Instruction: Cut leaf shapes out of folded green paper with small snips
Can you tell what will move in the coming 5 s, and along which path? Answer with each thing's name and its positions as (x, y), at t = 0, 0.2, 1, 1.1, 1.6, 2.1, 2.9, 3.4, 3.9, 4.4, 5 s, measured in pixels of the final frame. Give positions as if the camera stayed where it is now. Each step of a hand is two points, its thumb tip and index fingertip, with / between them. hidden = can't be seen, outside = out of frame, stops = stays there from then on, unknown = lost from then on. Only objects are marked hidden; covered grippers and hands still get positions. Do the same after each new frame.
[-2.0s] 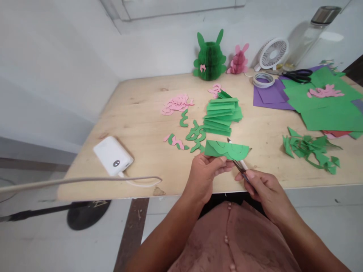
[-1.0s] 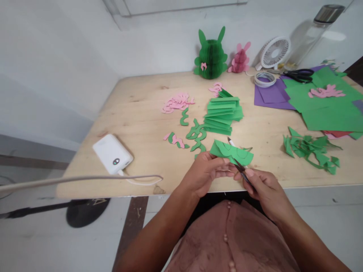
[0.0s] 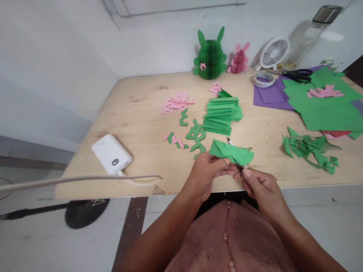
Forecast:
left hand: (234, 160)/(234, 162) (234, 159)/(234, 161) (235, 159)/(234, 159) (235, 160)/(234, 160) (236, 158)/(234, 159) (235, 158)/(234, 160) (236, 159)/(235, 160) (238, 159)/(236, 160) (238, 158)/(236, 159) (238, 158)/(234, 160) (232, 157)/(230, 156)
right hand: (243, 170)/(234, 182) (243, 169)/(234, 181) (242, 169)/(235, 181) (242, 168)/(234, 180) (243, 169)/(236, 181) (242, 170)/(235, 180) (243, 169)/(242, 186) (244, 167)/(243, 185) (243, 166)/(238, 182) (243, 167)/(237, 181) (244, 173)/(234, 183)

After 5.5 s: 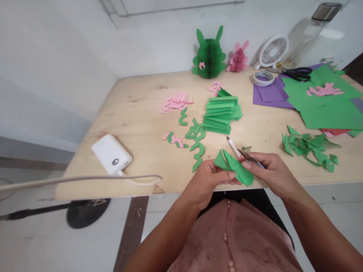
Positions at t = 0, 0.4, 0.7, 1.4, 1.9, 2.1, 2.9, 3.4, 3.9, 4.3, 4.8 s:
folded green paper piece: (237, 168) (237, 168) (237, 168) (244, 166) (243, 161) (239, 160) (238, 165) (236, 170) (240, 164) (235, 160) (235, 159)
small snips with blue handles: (251, 159) (252, 156) (252, 155) (257, 153) (257, 149) (255, 149) (256, 148) (254, 150) (260, 143) (264, 146) (267, 149)
triangular green paper offcut: hidden hidden hidden (218, 156) (206, 141) stops
left hand: (238, 173)/(241, 168) (238, 173)/(241, 168) (240, 172)/(241, 168) (234, 167)/(233, 170) (211, 151)/(209, 146) (233, 161)/(232, 165) (239, 168)/(233, 171) (239, 161)/(234, 168) (238, 168)/(235, 172) (227, 161)/(224, 163) (230, 161)/(225, 162)
right hand: (240, 164)/(238, 165) (239, 163)/(241, 169) (239, 163)/(240, 168) (244, 159)/(247, 164) (244, 156)/(255, 167) (242, 156)/(245, 164) (242, 153)/(242, 157) (240, 153)/(241, 157) (246, 146)/(248, 151) (249, 150)/(253, 158) (252, 152)/(253, 155)

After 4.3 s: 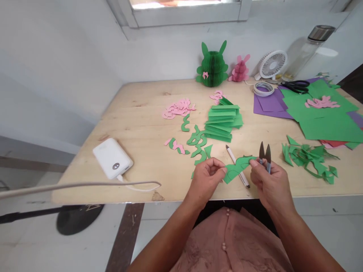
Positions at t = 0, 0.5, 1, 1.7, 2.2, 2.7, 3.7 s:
folded green paper piece: (237, 168) (237, 168) (239, 176) (237, 180) (232, 174) stops
small snips with blue handles: (265, 156) (268, 159) (269, 157) (250, 166) (247, 170) (244, 173) (242, 172)
left hand: (229, 169)/(226, 172) (232, 169)/(227, 170) (232, 173)/(227, 174) (239, 174)/(233, 176) (236, 167)/(230, 169) stops
right hand: (251, 159)/(255, 167) (253, 161)/(255, 165) (257, 162)/(252, 166) (236, 171)/(237, 177) (250, 167)/(239, 176) (245, 169)/(250, 193) (244, 170)/(249, 194)

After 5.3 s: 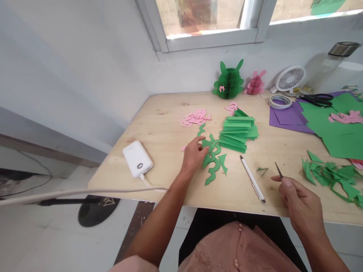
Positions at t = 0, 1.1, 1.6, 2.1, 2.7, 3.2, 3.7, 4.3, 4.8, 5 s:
folded green paper piece: hidden (218, 183) (218, 188) (219, 190) (219, 190) (218, 190) (219, 192) (220, 163) (222, 155) (227, 150)
small snips with blue handles: hidden (284, 175) hidden hidden (282, 181) (232, 165) (222, 166) (270, 165) (260, 171) (261, 170)
triangular green paper offcut: (223, 162) (223, 162) (223, 162) (223, 162) (223, 162) (223, 162) (223, 159) (241, 161) (258, 164) (259, 164)
left hand: (208, 148)/(207, 141) (220, 184)/(215, 183) (216, 187)/(212, 186) (218, 190)/(214, 190) (218, 190)/(214, 190) (215, 191)/(213, 191) (217, 191)/(214, 191) (221, 161)/(217, 162) (221, 152)/(217, 153) (226, 147)/(221, 148)

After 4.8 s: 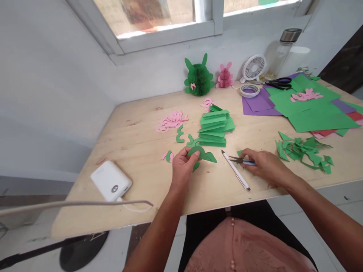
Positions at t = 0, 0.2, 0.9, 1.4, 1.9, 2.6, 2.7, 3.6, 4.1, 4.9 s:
folded green paper piece: (202, 154) (206, 148) (208, 137) (204, 136) (216, 137) (205, 128) (203, 130) (197, 121) (190, 120) (191, 121)
small snips with blue handles: (243, 160) (243, 159) (267, 158) (249, 164) (249, 128) (224, 116) (223, 120) (233, 119) (213, 134) (222, 123)
white pen: (236, 170) (236, 170) (236, 170) (240, 154) (249, 148) (261, 140) stops
left hand: (200, 151)/(197, 154) (204, 146)/(200, 148) (205, 134)/(201, 137) (202, 135)/(198, 137) (212, 134)/(208, 136) (207, 129)/(206, 132) (206, 129)/(205, 133) (201, 122)/(200, 126) (194, 120)/(196, 125) (198, 122)/(200, 126)
right hand: (246, 163)/(241, 159) (249, 161)/(246, 161) (267, 160)/(264, 158) (254, 166)/(253, 166) (245, 135)/(242, 141) (215, 123)/(220, 129) (212, 125)/(217, 131) (223, 126)/(221, 130) (213, 132)/(212, 144) (220, 128)/(217, 132)

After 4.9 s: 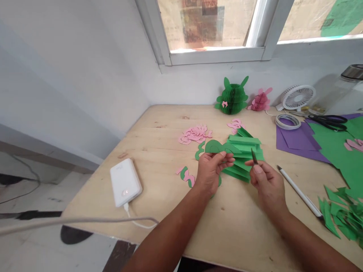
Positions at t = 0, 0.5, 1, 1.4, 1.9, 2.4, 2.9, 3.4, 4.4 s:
folded green paper piece: (220, 148) (234, 156) (233, 156) (233, 155) (218, 147) (222, 148) stops
small snips with blue handles: (255, 159) (262, 161) (261, 163) (261, 163) (248, 159) (241, 163) (241, 164) (240, 163) (239, 162)
left hand: (229, 152)/(228, 156) (242, 162)/(241, 165) (240, 161)/(240, 165) (240, 160)/(239, 164) (226, 148)/(226, 155) (230, 152)/(230, 156) stops
right hand: (251, 165)/(245, 167) (248, 163)/(250, 169) (248, 165)/(250, 169) (249, 164)/(250, 167) (250, 164)/(243, 172) (242, 165)/(242, 179) (243, 164)/(244, 181) (242, 163)/(239, 176) (242, 164)/(238, 178)

